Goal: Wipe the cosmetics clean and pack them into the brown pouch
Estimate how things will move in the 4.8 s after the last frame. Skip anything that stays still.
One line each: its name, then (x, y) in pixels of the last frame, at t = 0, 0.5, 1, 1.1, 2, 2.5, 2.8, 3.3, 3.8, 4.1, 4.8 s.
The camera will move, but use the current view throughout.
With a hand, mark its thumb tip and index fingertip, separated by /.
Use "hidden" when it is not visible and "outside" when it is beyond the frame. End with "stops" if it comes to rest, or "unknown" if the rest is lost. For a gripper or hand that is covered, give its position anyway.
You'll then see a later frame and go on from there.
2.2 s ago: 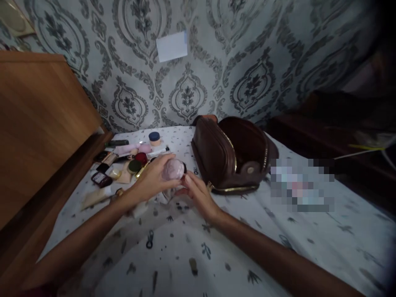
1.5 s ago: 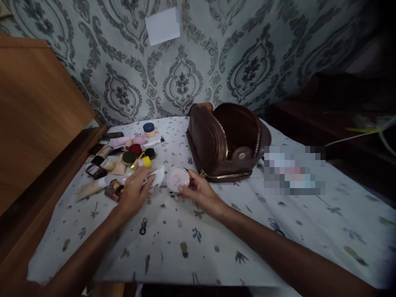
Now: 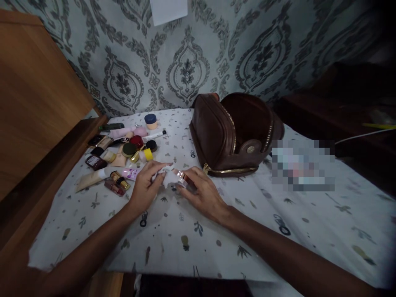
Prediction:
round pink compact: (179, 177) (180, 174) (183, 177) (183, 177) (184, 177) (186, 176) (187, 178) (189, 179) (193, 173) (192, 174) (188, 171)
white wipe: (169, 177) (172, 182) (172, 184) (173, 184) (173, 183) (173, 183) (174, 183) (176, 185) (181, 177) (188, 176) (181, 178)
left hand: (165, 172)/(172, 165) (170, 178)/(173, 163) (171, 181)/(175, 166) (170, 182)/(178, 166) (168, 182)/(177, 166) (170, 182)/(176, 164) (169, 184)/(179, 168) (167, 184)/(177, 169) (170, 187)/(182, 173) (178, 194)/(193, 178) (168, 185)/(185, 172)
right hand: (179, 185)/(176, 178) (181, 180)/(180, 174) (180, 183)/(177, 173) (180, 183)/(178, 175) (180, 182)/(181, 174) (182, 177)/(182, 173) (181, 182)/(181, 170) (184, 175)/(186, 175) (193, 160)/(188, 162) (195, 162)/(180, 168) (189, 166)/(187, 166)

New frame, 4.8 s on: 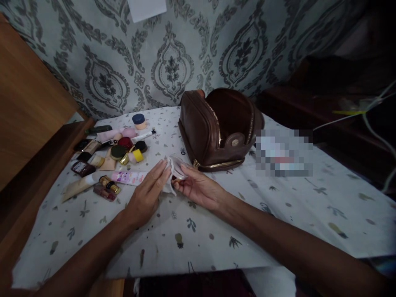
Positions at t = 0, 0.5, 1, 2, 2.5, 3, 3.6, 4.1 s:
round pink compact: (178, 169) (177, 166) (175, 165) (170, 168) (172, 169) (172, 167) (169, 172) (172, 168)
white wipe: (170, 177) (171, 172) (178, 176) (175, 179) (164, 181) (174, 190) (173, 191) (164, 185)
left hand: (158, 185)/(172, 171) (161, 186)/(174, 171) (172, 197)/(182, 184) (166, 192)/(179, 178) (154, 182)/(167, 165) (166, 190)/(182, 179) (168, 192)/(183, 178) (154, 182)/(168, 165)
right hand: (178, 164)/(176, 164) (182, 161)/(176, 159) (181, 162)/(177, 157) (182, 165)/(173, 157) (181, 165)/(175, 157) (183, 164)/(178, 155) (180, 167)/(173, 157) (181, 166)/(176, 155)

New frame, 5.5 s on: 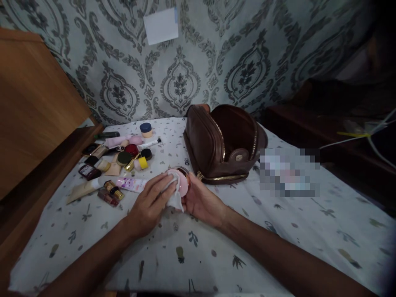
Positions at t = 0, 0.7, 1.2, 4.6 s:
white wipe: (174, 191) (173, 193) (169, 189) (182, 207)
left hand: (165, 196)/(179, 182) (164, 196)/(179, 182) (162, 191)/(164, 176) (171, 203)/(180, 192)
right hand: (186, 171)/(172, 182) (183, 178)/(174, 180) (183, 182)/(180, 173) (227, 125)/(220, 125)

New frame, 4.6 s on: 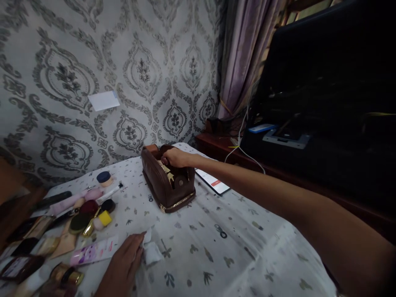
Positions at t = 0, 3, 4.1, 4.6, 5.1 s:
white wipe: (152, 250) hidden (133, 248) (136, 244) hidden
square gold and black compact: (22, 229) (49, 210) (139, 244) (140, 239) (142, 240)
left hand: (140, 251)/(147, 234) (60, 222)/(56, 201) (122, 250)/(135, 233) (125, 247)/(137, 226) unknown
right hand: (168, 162)/(165, 162) (128, 252)/(123, 250) (144, 261)/(137, 213) (142, 262)/(140, 210) (143, 270)/(139, 215)

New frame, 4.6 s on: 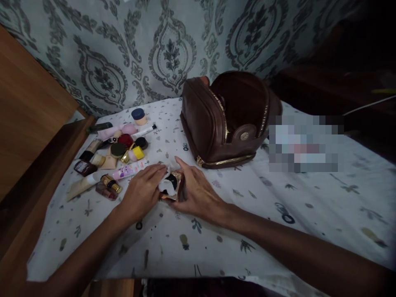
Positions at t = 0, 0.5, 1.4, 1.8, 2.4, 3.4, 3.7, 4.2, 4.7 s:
white wipe: (166, 186) hidden hidden hidden (153, 195) (151, 185) (156, 184) (155, 186) (185, 181)
square gold and black compact: (171, 185) (171, 187) (170, 185) (170, 187) (167, 187) (164, 180) (169, 185) (171, 180) (192, 184)
right hand: (171, 201)/(175, 156) (171, 208)/(172, 160) (173, 209)/(173, 160) (172, 210)/(171, 162) (172, 203)/(170, 161) (178, 192)/(160, 170) (171, 206)/(163, 169) (177, 187)/(171, 176) (182, 186)/(179, 187)

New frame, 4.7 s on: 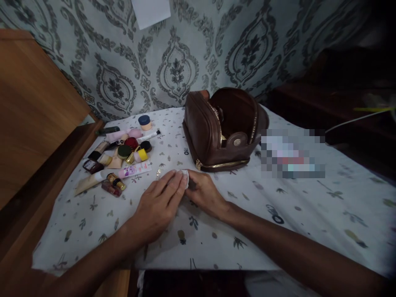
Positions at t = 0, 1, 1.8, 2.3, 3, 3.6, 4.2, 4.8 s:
white wipe: (184, 178) (161, 185) (172, 180) (163, 185) (160, 183) (166, 182) (160, 184) (154, 182)
square gold and black compact: (191, 183) (173, 177) (183, 179) (179, 180) (177, 176) (180, 180) (176, 177) (170, 179)
left hand: (175, 196)/(188, 179) (158, 185)/(162, 170) (162, 190)/(177, 174) (163, 189)/(165, 166) (163, 190)/(163, 168) (154, 190)/(170, 172) (159, 189)/(162, 167) (156, 185)/(157, 165)
right hand: (182, 184)/(179, 185) (175, 179)/(175, 173) (174, 185)/(177, 182) (173, 184)/(173, 176) (176, 177)/(176, 167) (172, 187)/(173, 178) (174, 180)/(176, 170) (172, 183)/(177, 177)

